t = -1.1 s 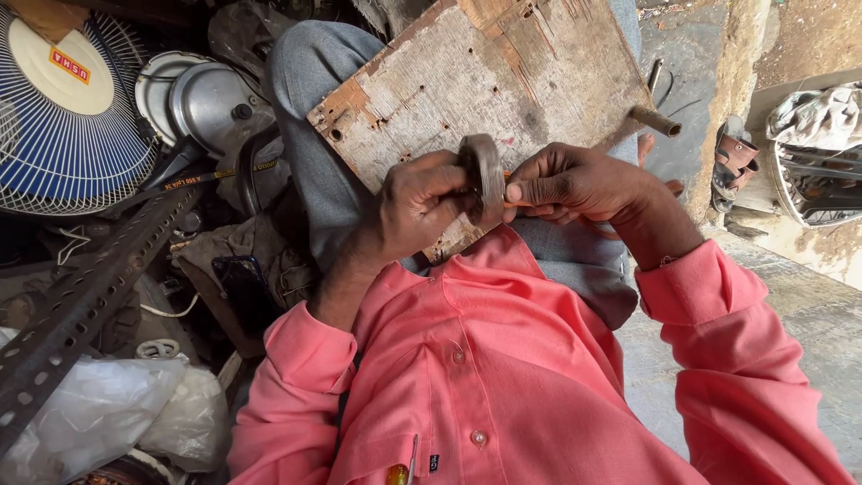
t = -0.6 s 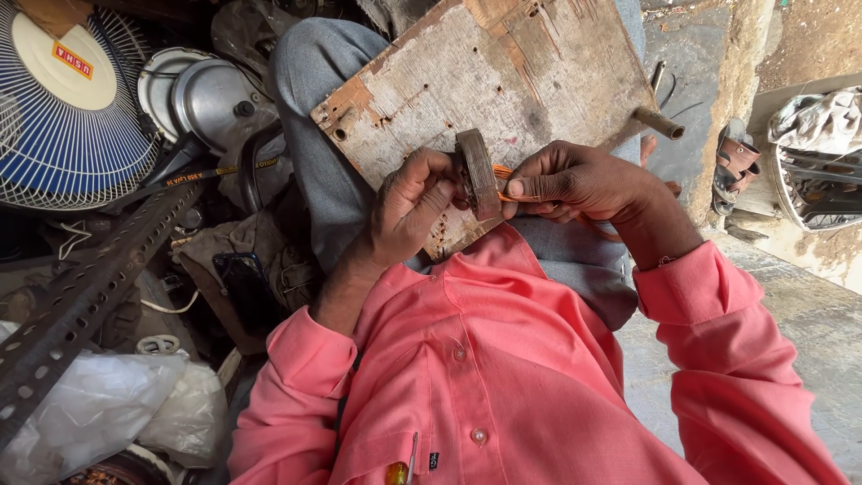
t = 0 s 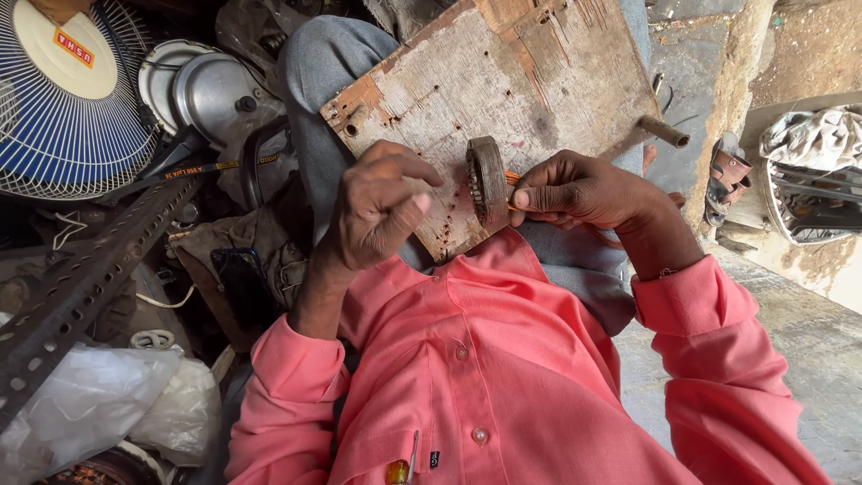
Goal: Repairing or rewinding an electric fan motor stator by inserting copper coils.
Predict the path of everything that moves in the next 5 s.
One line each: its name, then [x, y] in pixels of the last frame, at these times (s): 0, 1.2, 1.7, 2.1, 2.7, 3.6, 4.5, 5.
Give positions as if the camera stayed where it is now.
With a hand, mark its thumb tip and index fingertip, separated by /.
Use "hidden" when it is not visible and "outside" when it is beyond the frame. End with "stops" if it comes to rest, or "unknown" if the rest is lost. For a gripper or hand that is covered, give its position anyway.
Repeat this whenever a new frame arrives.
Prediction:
ring-shaped metal stator core: [488, 182] [487, 183] [487, 184] [483, 188] [475, 219] [470, 231] [466, 233] [465, 236]
copper wire coil: [512, 185] [511, 186] [508, 179] [504, 179] [637, 240] [616, 243] [607, 241] [603, 243]
left hand: [428, 202]/[419, 214] [487, 209]/[479, 201] [472, 204]/[472, 195] [426, 229]/[420, 234] [467, 218]/[459, 194] [460, 239]/[445, 203] [473, 254]/[458, 187] [474, 253]/[465, 189]
right hand: [518, 198]/[516, 222] [523, 210]/[514, 217] [514, 202]/[518, 221] [513, 209]/[516, 225] [502, 251]/[498, 234] [512, 263]/[498, 226] [507, 264]/[496, 232] [504, 264]/[496, 237]

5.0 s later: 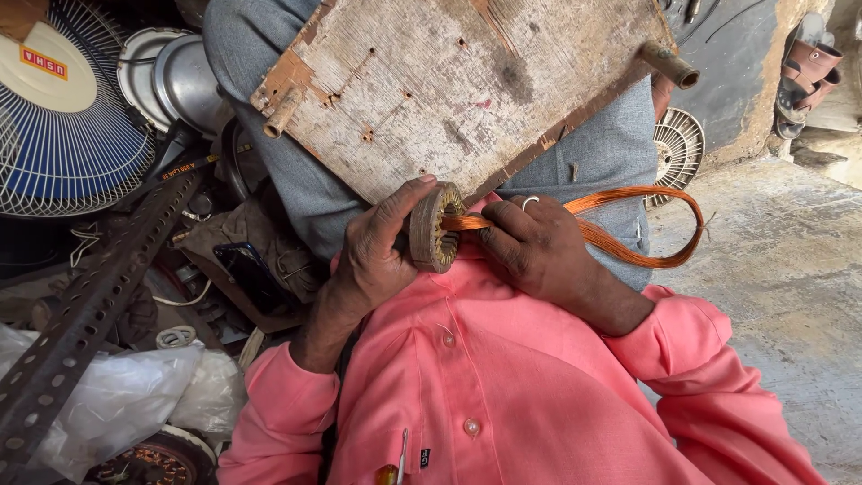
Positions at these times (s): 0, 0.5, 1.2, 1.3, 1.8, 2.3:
ring-shaped metal stator core: [436, 226] [438, 226] [455, 220] stops
left hand: [449, 243]/[423, 180] [445, 243]/[423, 173] [427, 225]/[421, 162] [422, 224]/[421, 161] [417, 225]/[413, 167] [421, 222]/[418, 168]

